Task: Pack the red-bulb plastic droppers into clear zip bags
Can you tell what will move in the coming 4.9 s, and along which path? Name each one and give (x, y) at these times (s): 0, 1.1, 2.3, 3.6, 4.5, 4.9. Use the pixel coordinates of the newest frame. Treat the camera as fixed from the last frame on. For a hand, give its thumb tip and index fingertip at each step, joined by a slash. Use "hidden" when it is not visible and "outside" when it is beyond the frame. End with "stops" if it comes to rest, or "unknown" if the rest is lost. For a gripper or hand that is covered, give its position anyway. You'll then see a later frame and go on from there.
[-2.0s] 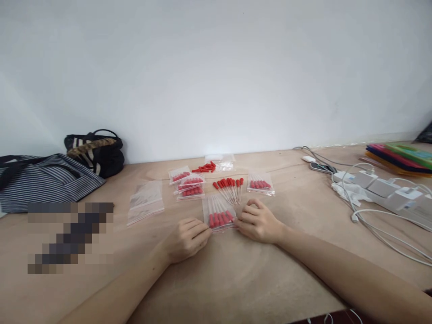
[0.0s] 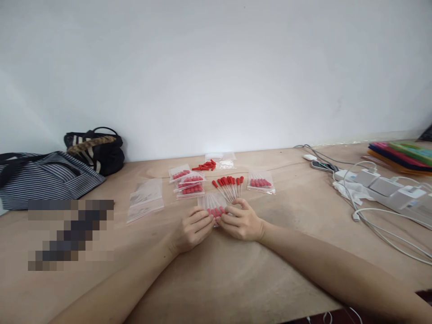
clear zip bag of red droppers: (213, 209) (212, 204) (263, 178) stops
clear zip bag: (146, 202) (146, 202) (147, 196) (212, 224) (200, 219) (206, 215)
left hand: (213, 224)/(217, 226) (200, 216)/(206, 219) (152, 200)/(149, 196) (215, 237)/(218, 213) (225, 235)/(222, 205) (219, 234)/(217, 200)
right hand: (221, 222)/(220, 222) (229, 210)/(225, 210) (277, 179)/(278, 180) (239, 210)/(240, 212) (233, 254)/(217, 228) (233, 255)/(211, 224)

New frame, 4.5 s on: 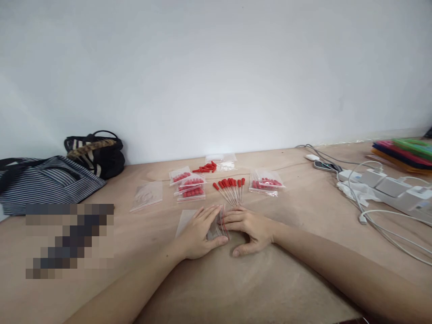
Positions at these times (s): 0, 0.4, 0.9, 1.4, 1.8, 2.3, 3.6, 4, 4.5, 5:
red-bulb plastic dropper: (242, 189) (242, 189) (242, 189) (242, 189) (249, 195) (228, 218) (207, 227) (208, 227) (207, 227) hidden
red-bulb plastic dropper: hidden hidden hidden (239, 190) (239, 190) (239, 190) (240, 192) (246, 198) (234, 205) (219, 213)
left hand: (227, 240)/(224, 208) (220, 238)/(218, 203) (218, 231)/(216, 204) (218, 232)/(215, 206) (218, 232)/(215, 206) (218, 232)/(216, 205) (213, 232)/(214, 212) stops
right hand: (236, 260)/(218, 232) (236, 261)/(213, 229) (246, 191)/(241, 191) (247, 183)/(242, 183) (260, 189)/(257, 189) (237, 217)/(237, 216) (246, 186)/(239, 189) (255, 188)/(251, 190) (247, 203)/(240, 202) (223, 219)/(227, 212)

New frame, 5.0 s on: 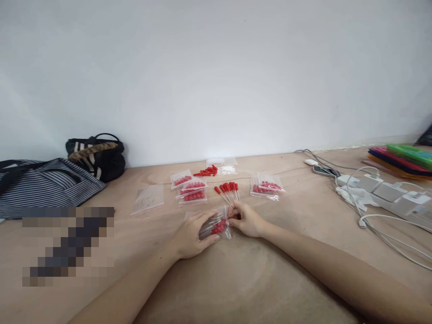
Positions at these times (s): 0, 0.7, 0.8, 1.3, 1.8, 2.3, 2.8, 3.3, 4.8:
clear zip bag: (212, 224) (219, 222) stops
red-bulb plastic dropper: (237, 193) (237, 193) (237, 193) (237, 192) (258, 203) (242, 208) (225, 216) hidden hidden
red-bulb plastic dropper: hidden hidden hidden hidden (238, 194) (238, 194) (238, 194) (238, 194) (248, 212)
right hand: (226, 223)/(230, 216) (241, 198)/(239, 195) (245, 187)/(242, 184) (231, 185)/(233, 185) (266, 182)/(267, 183) (248, 199)/(254, 201) (237, 219)/(228, 223) (239, 185)/(240, 182) (254, 203)/(257, 202)

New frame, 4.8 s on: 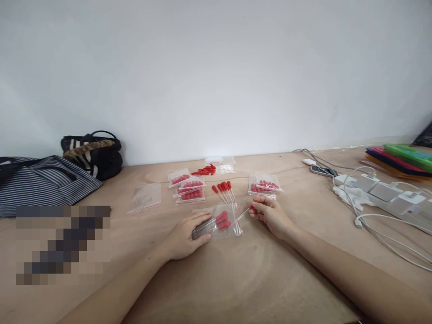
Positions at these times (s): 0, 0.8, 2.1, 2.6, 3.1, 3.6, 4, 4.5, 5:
red-bulb plastic dropper: (245, 212) (221, 216) hidden hidden hidden hidden hidden hidden hidden
red-bulb plastic dropper: (231, 191) (231, 191) (247, 190) (247, 199) (237, 206) (228, 209) (224, 212) (224, 213) hidden
left hand: (209, 235)/(213, 216) (210, 235)/(213, 213) (209, 235)/(213, 217) (210, 234)/(214, 216) (211, 235)/(213, 214) (210, 235)/(212, 212) (209, 234)/(210, 208) (209, 235)/(211, 207) (209, 237)/(212, 213)
right hand: (250, 203)/(254, 202) (230, 229)/(233, 226) (246, 176)/(247, 174) (254, 189)/(261, 191) (244, 198)/(252, 200) (230, 212)/(229, 209) (232, 211)/(230, 213) (228, 218)/(227, 217) (226, 214)/(228, 209)

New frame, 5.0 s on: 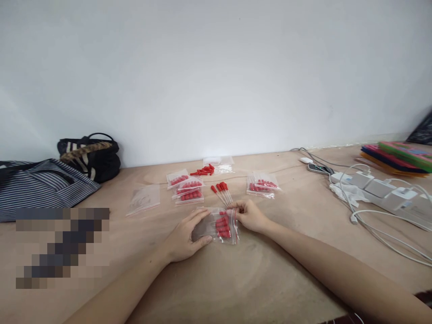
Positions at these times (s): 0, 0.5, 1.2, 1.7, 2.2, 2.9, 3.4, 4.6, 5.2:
clear zip bag: (217, 225) (215, 221) (227, 224) (220, 212) stops
left hand: (209, 237)/(212, 213) (207, 225)/(205, 211) (216, 250)/(221, 222) (207, 226)/(214, 225) (206, 223)/(208, 228) (208, 224)/(211, 227) (208, 225)/(211, 227) (210, 226)/(216, 225) (208, 223)/(209, 229)
right hand: (225, 214)/(227, 209) (231, 218)/(236, 225) (240, 245)/(239, 233) (237, 223)/(233, 221) (236, 222)/(234, 220) (236, 223)/(239, 224) (233, 222)/(237, 224) (219, 225)/(222, 225) (236, 219)/(235, 221)

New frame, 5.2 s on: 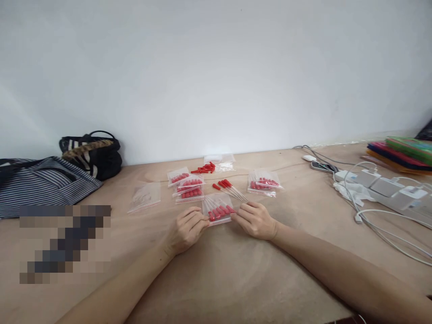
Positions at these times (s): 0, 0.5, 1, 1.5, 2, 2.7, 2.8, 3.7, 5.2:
clear zip bag: (218, 210) (220, 205) (257, 175) stops
clear zip bag: (146, 196) (146, 196) (146, 195) (139, 231) (164, 231) (203, 229) (203, 229) (201, 228) (200, 228)
red-bulb plastic dropper: (233, 187) (233, 187) (233, 187) (233, 187) (231, 186) (239, 178) (248, 184) (246, 203) (259, 233)
left hand: (207, 222)/(208, 228) (195, 213)/(198, 205) (155, 200)/(152, 195) (177, 235)/(167, 244) (184, 246)/(191, 220) (229, 248)/(220, 210) (230, 246)/(221, 209) (228, 239)/(221, 209) (219, 221)/(226, 216)
right hand: (235, 218)/(235, 219) (238, 207)/(235, 211) (266, 177)/(265, 180) (256, 187)/(253, 186) (230, 191)/(233, 186) (236, 186)/(237, 179) (240, 192)/(245, 176) (244, 199)/(253, 192) (238, 208)/(236, 211)

